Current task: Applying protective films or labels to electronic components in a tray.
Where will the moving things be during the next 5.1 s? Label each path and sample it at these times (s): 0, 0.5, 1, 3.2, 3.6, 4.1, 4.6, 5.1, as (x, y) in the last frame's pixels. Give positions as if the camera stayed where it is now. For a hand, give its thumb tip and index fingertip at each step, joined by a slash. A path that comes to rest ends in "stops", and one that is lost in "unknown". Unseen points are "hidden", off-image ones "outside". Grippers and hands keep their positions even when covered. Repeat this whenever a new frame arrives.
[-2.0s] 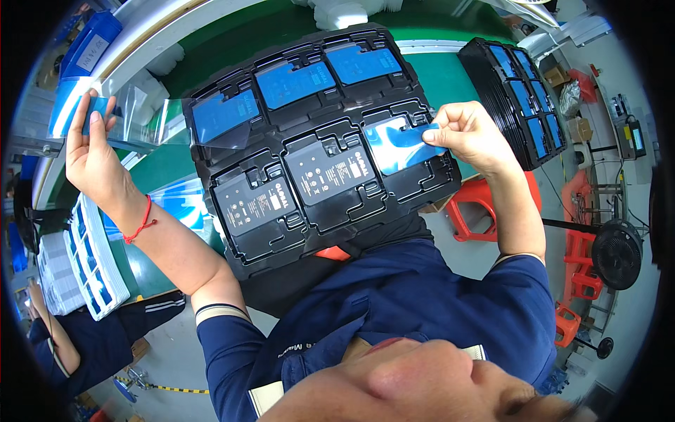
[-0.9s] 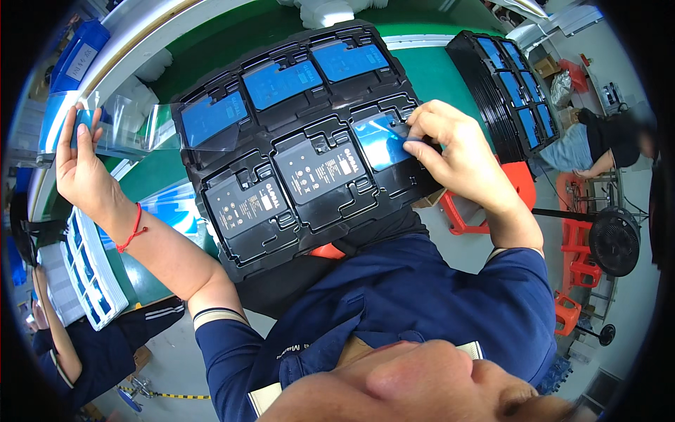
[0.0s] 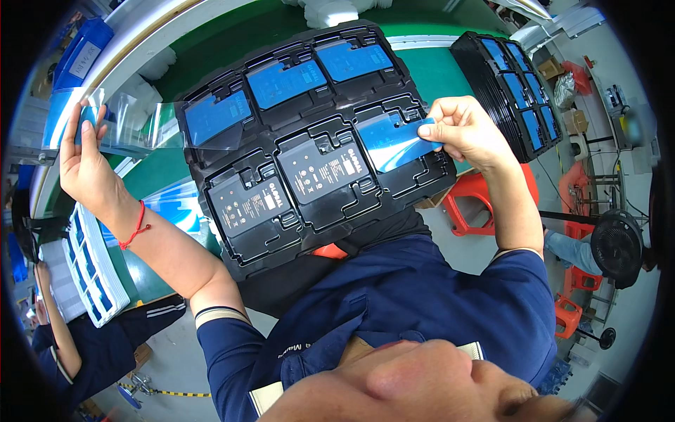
blue protective film piece: (66, 120) (67, 119) (65, 121) hidden (64, 121) (96, 89) (200, 36) (211, 67)
clear plastic backing strip: (140, 125) (141, 124) (139, 125) hidden (140, 126) (171, 112) (237, 65) (250, 90)

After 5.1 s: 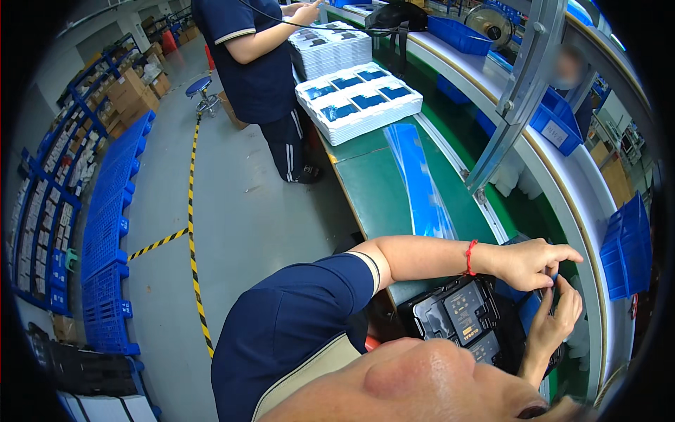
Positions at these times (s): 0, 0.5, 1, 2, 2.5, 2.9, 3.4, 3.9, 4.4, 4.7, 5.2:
blue protective film piece: (550, 270) (546, 249) (546, 248) (546, 249) (547, 249) (554, 276) (542, 260) (544, 263) (545, 263) (551, 261) (549, 269)
clear plastic backing strip: (534, 301) (529, 299) (528, 299) (527, 300) (526, 300) (521, 301) (518, 282) (521, 261) (518, 265) (528, 273) (526, 287)
left hand: (546, 284)/(578, 256) (544, 282)/(577, 272) (543, 281)/(576, 275) (542, 280)/(574, 275) (541, 280)/(574, 275) (545, 286)/(569, 270) (374, 294)/(465, 287) (442, 295)/(446, 321) (457, 330)/(475, 351) (524, 310)/(541, 286) (540, 271)/(564, 241)

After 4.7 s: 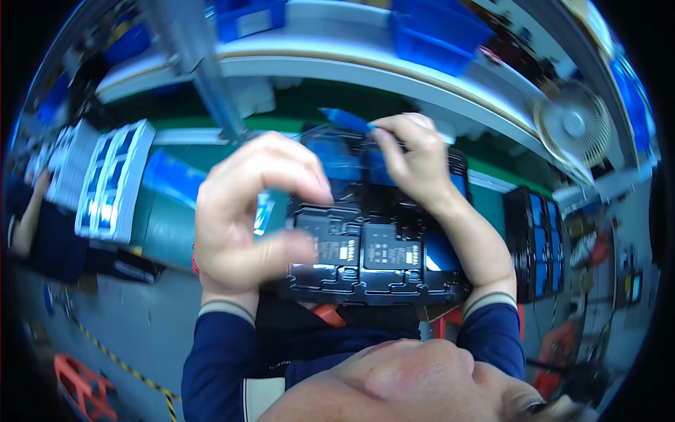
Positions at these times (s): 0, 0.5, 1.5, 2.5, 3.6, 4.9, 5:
blue protective film piece: (346, 119) (349, 131) (373, 100) (378, 108) (356, 109) (394, 240) (395, 249)
clear plastic backing strip: (335, 153) (344, 169) (333, 124) (310, 176) (317, 167) (227, 109) (228, 108)
left hand: (314, 249)/(320, 188) (341, 141)/(336, 92) (317, 108)/(322, 85) (318, 111)/(325, 86) (333, 118)/(326, 125) (209, 75)/(211, 67) (210, 76)/(212, 68)
right hand: (380, 132)/(377, 127) (364, 140)/(367, 136) (402, 110)/(398, 109) (396, 119)/(393, 105) (381, 117)/(383, 105) unknown

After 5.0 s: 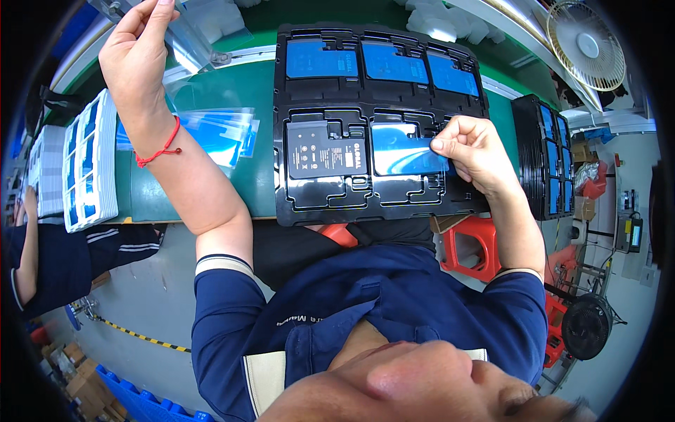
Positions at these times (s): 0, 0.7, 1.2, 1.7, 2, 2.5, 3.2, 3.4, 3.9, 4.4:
blue protective film piece: (409, 151) (405, 153) (394, 150) (400, 149) stops
clear plastic backing strip: (190, 26) (196, 24) (194, 35) (379, 226) (398, 229) (438, 216) hidden hidden hidden hidden
left hand: outside outside outside (357, 239)/(366, 216) (403, 245)/(418, 226) (160, 114)/(146, 109) (211, 138)/(203, 130) (213, 133)/(188, 126) (247, 126)/(207, 119) (236, 124)/(207, 117)
right hand: (434, 142)/(439, 146) (431, 145)/(435, 148) (428, 148)/(433, 147) (378, 297)/(407, 215) (395, 250)/(395, 232) (443, 222)/(441, 219) (426, 210)/(425, 212) (425, 217)/(423, 222) (402, 179)/(404, 175) (391, 169)/(389, 164)

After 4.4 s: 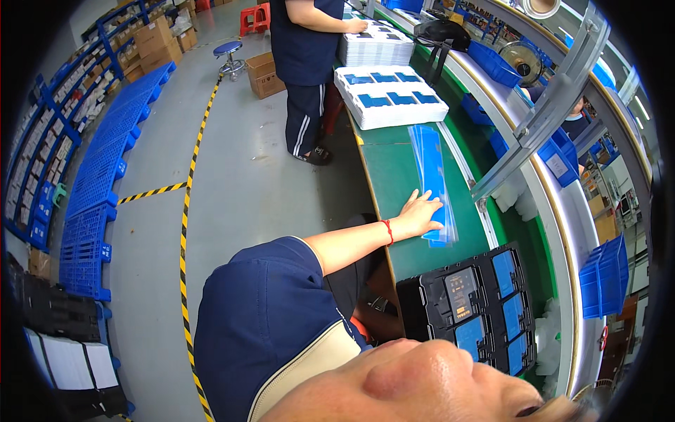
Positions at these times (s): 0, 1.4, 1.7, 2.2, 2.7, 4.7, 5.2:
strip of blue films on clear backing: (432, 179) (536, 210) (530, 282) (541, 293) (528, 286) hidden (503, 236)
blue protective film piece: hidden hidden hidden hidden (508, 295) (467, 295) (465, 295)
left hand: (439, 229)/(440, 205) (532, 216)/(552, 208) (517, 279)/(552, 272) (525, 295)/(551, 274) (538, 283)/(549, 280) (542, 202)/(549, 201) (544, 210)/(549, 209)
right hand: (404, 362)/(407, 359) (465, 385)/(480, 369) (518, 292)/(541, 279) (538, 317)/(550, 318) (498, 318)/(506, 310) (476, 317)/(474, 323) (472, 317)/(471, 323)

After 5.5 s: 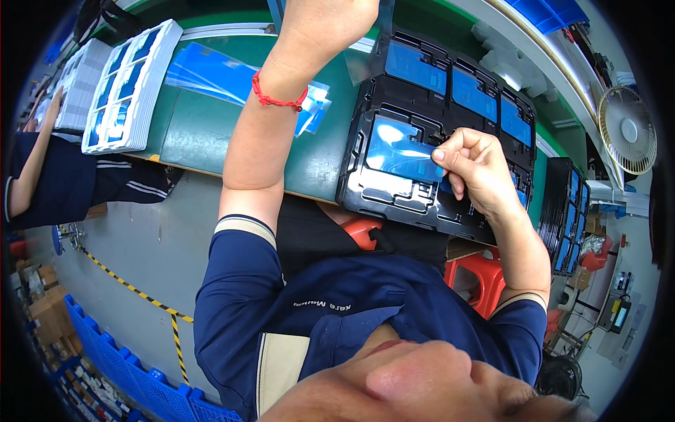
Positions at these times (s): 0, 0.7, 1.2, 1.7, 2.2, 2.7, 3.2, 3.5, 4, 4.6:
black plastic tray of components: (448, 127) (448, 127) (448, 127) (448, 127) (459, 144) (485, 151) (579, 194) (584, 224) (574, 216) (571, 222)
strip of blue films on clear backing: (371, 47) (374, 47) (372, 43) outside (412, 28) (410, 24) (395, 5) (394, 7) (391, 9) (404, 19)
left hand: outside outside outside outside (421, 44)/(425, 30) (422, 38)/(424, 21) (411, 9)/outside (411, 18)/(412, 0) (411, 22)/(412, 4) (418, 29)/(421, 11)
right hand: (435, 152)/(442, 158) (433, 153)/(438, 159) (428, 162)/(433, 157) (542, 166)/(552, 165) (526, 175)/(525, 174) (541, 180)/(535, 145) (583, 249)/(587, 235) (578, 263)/(583, 259) (561, 255)/(561, 259) (555, 255)/(560, 270)

